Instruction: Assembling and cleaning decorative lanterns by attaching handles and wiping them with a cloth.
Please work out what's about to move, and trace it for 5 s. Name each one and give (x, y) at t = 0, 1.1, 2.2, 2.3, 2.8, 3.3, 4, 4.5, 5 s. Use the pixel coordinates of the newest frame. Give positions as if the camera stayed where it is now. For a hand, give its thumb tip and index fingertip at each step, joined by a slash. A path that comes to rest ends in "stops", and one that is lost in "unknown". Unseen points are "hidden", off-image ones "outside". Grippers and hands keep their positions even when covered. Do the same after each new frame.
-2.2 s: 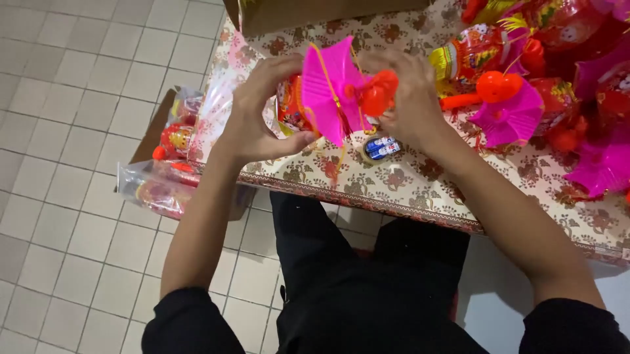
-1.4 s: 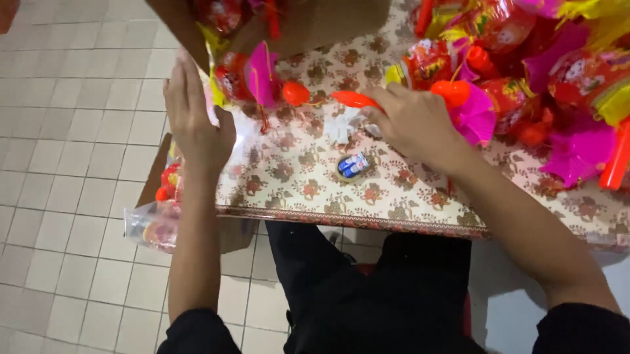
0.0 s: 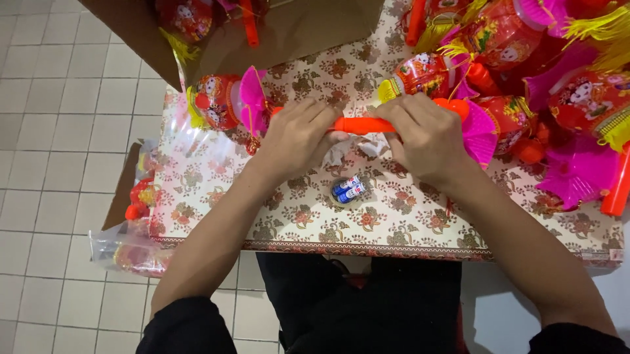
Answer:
orange-red handle tube: (368, 125) (367, 130) (280, 101) (303, 98) (334, 112) (341, 121) (333, 121) (348, 127) (354, 140)
blue and white battery: (345, 186) (345, 186) (345, 186) (343, 185) (351, 169) (377, 123) hidden hidden hidden
blue and white battery: (350, 194) (350, 194) (350, 194) (350, 194) (350, 194) (350, 194) (344, 189) (393, 120) (359, 134)
left hand: (349, 137)/(339, 119) (350, 135)/(346, 119) (285, 113)/(293, 97) (297, 112)/(317, 96) (346, 120)/(349, 97) (357, 132)/(359, 107) (345, 122)/(343, 111) (357, 137)/(360, 110) (359, 158)/(362, 129)
right hand: (376, 123)/(378, 113) (358, 144)/(369, 121) (340, 193)/(357, 170) (346, 194)/(361, 183) (354, 175)/(356, 164) (382, 132)/(399, 117) (347, 193)/(363, 178) (396, 129)/(422, 108) (361, 155)/(365, 127)

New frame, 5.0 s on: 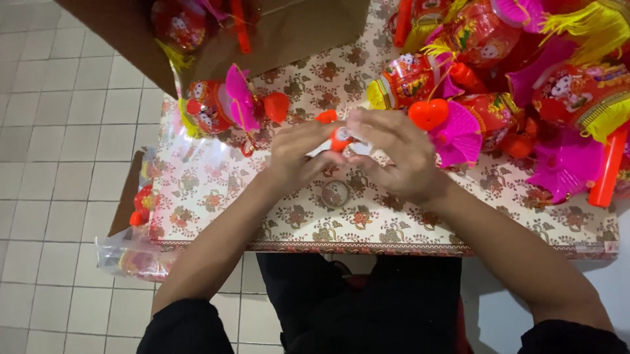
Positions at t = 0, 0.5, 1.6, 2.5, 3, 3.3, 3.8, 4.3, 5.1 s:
orange-red handle tube: (340, 141) (397, 97) (352, 125) (361, 139) (360, 138) (355, 121) (353, 129) (361, 139) (353, 146)
small orange-red handle cap: (327, 116) (331, 116) (314, 117) (328, 135) (333, 138) (318, 121) (319, 125) (328, 133) (323, 138)
blue and white battery: (343, 134) (410, 79) (331, 117) hidden hidden hidden hidden hidden hidden
left hand: (347, 158)/(349, 129) (338, 124)/(337, 94) (325, 129)/(320, 100) (338, 145)/(341, 133) (338, 145)/(340, 139) (331, 128)/(328, 112) (334, 133)/(331, 121) (341, 143)/(336, 129) (338, 145)/(335, 134)
right hand: (346, 154)/(348, 127) (370, 113)/(381, 84) (357, 131)/(348, 110) (359, 137)/(351, 130) (361, 120)/(356, 121) (362, 126)/(359, 111) (365, 129)/(368, 134) (374, 124)/(373, 155) (362, 137)/(345, 150)

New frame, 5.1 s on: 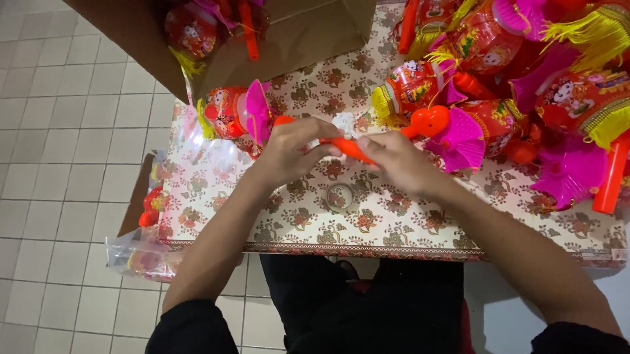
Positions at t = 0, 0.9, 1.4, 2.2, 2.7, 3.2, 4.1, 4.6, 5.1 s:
red lantern with pink roof and yellow tassel: (229, 112) (260, 106) (305, 119) (304, 119) (257, 95) (243, 102) stops
orange-red handle tube: (358, 150) (377, 133) (398, 108) (393, 115) (373, 117) (361, 131) (366, 140) (361, 135) (356, 139)
small orange-red handle cap: (329, 142) (350, 95) (398, 67) (392, 78) (347, 110) (337, 129) (334, 139) (328, 135) (332, 140)
left hand: (343, 149)/(340, 138) (288, 131)/(253, 101) (284, 110)/(300, 82) (281, 116)/(294, 85) (274, 114)/(257, 71) (333, 138)/(326, 95) (346, 146)/(345, 125) (341, 143)/(339, 122) (344, 147)/(342, 128)
right hand: (366, 141)/(350, 154) (379, 122)/(377, 110) (404, 110)/(383, 99) (402, 113)/(377, 110) (376, 123)/(374, 99) (370, 135)/(365, 116) (361, 147)/(365, 109) (369, 141)/(367, 119) (361, 141)/(359, 129)

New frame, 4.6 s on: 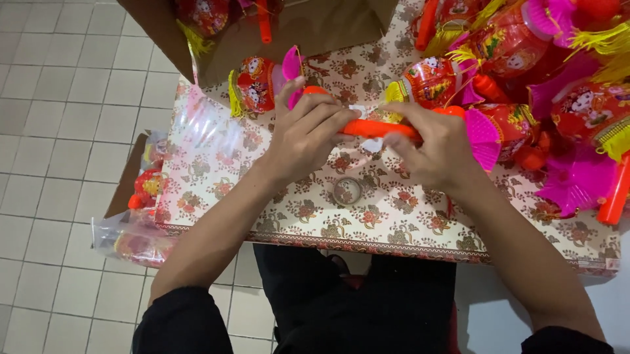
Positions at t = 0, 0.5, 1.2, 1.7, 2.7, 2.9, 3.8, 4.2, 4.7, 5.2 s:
orange-red handle tube: (379, 129) (373, 133) (369, 134) (371, 135) (376, 170) (372, 170) (372, 160) (375, 134) (383, 134) (373, 138)
left hand: (359, 136)/(358, 114) (361, 140)/(360, 121) (363, 141)/(356, 122) (360, 131)/(349, 128) (342, 115)/(341, 116) (341, 116)/(340, 116) (353, 129)/(350, 117) (345, 124)/(357, 114) (356, 136)/(355, 113) (347, 124)/(355, 123)
right hand: (387, 136)/(384, 114) (379, 135)/(376, 123) (362, 141)/(366, 122) (366, 137)/(371, 122) (382, 191)/(345, 174) (376, 184)/(350, 168) (376, 170)/(356, 154) (375, 145)/(374, 126) (379, 141)/(384, 129) (372, 146)/(373, 137)

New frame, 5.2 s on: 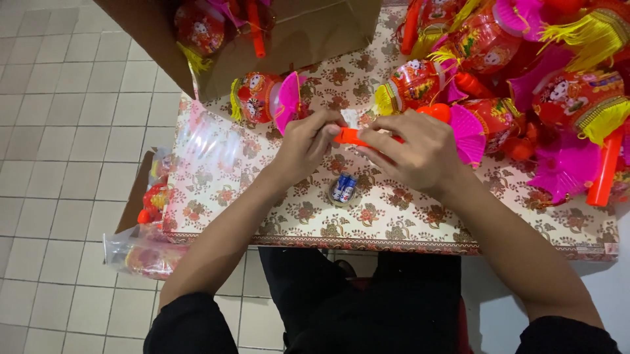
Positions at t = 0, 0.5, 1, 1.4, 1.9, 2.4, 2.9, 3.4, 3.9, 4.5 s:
red lantern with pink roof and yellow tassel: (262, 97) (262, 97) (262, 97) (262, 97) (262, 97) (262, 97) (262, 97) (273, 100) (286, 89) (315, 114)
orange-red handle tube: (362, 138) (359, 138) (365, 139) (379, 133) (382, 122) (373, 124) (362, 129) (377, 111) (386, 85) hidden
small orange-red handle cap: (340, 136) (342, 135) (343, 136) (340, 128) (334, 121) (333, 120) (334, 124) (344, 94) (374, 46) hidden
white cloth: (351, 122) (351, 122) (351, 122) (351, 122) (351, 122) (351, 122) (351, 122) (351, 122) (351, 122) (369, 143)
left hand: (337, 126)/(345, 125) (348, 142)/(353, 129) (351, 143)/(353, 126) (348, 135)/(351, 119) (339, 128)/(342, 112) (339, 126)/(341, 109) (341, 132)/(342, 113) (268, 97)/(282, 67) (302, 107)/(274, 72) (277, 98)/(326, 87)
right hand: (361, 145)/(361, 136) (367, 143)/(363, 134) (372, 135)/(377, 142) (392, 113)/(389, 102) (395, 117)/(398, 101) (377, 130)/(380, 113) (370, 141)/(372, 126) (390, 116)/(388, 131) (389, 109)/(400, 87) (339, 126)/(333, 112)

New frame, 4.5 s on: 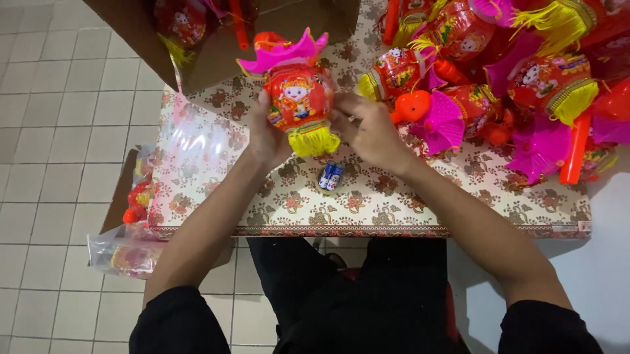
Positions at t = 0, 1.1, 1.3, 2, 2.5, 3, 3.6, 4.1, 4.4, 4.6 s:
red lantern with pink roof and yellow tassel: (296, 96) (333, 109) (335, 111) (330, 103) (333, 113) (330, 108) (326, 99) (334, 101) (327, 100) (323, 92)
orange-red handle tube: hidden hidden hidden (305, 122) (307, 132) (305, 134) (303, 137) (304, 121) (304, 116) (300, 117)
white cloth: (348, 122) (360, 125) (370, 123) (374, 95) (395, 78) (381, 92) (381, 92) (406, 92) (364, 90) (341, 104)
left hand: (259, 86)/(309, 75) (344, 145)/(332, 102) (347, 144)/(334, 102) (340, 140)/(326, 96) (349, 150)/(337, 100) (349, 142)/(335, 97) (317, 116)/(318, 80) (330, 135)/(324, 82) (324, 124)/(321, 90) (330, 114)/(312, 92)
right hand: (323, 114)/(317, 100) (356, 98)/(365, 96) (367, 114)/(372, 81) (372, 98)/(366, 79) (388, 101)/(363, 122) (352, 115)/(348, 121) (364, 110)/(356, 135) (377, 97)/(391, 82) (372, 112)/(370, 71) (349, 125)/(358, 99)

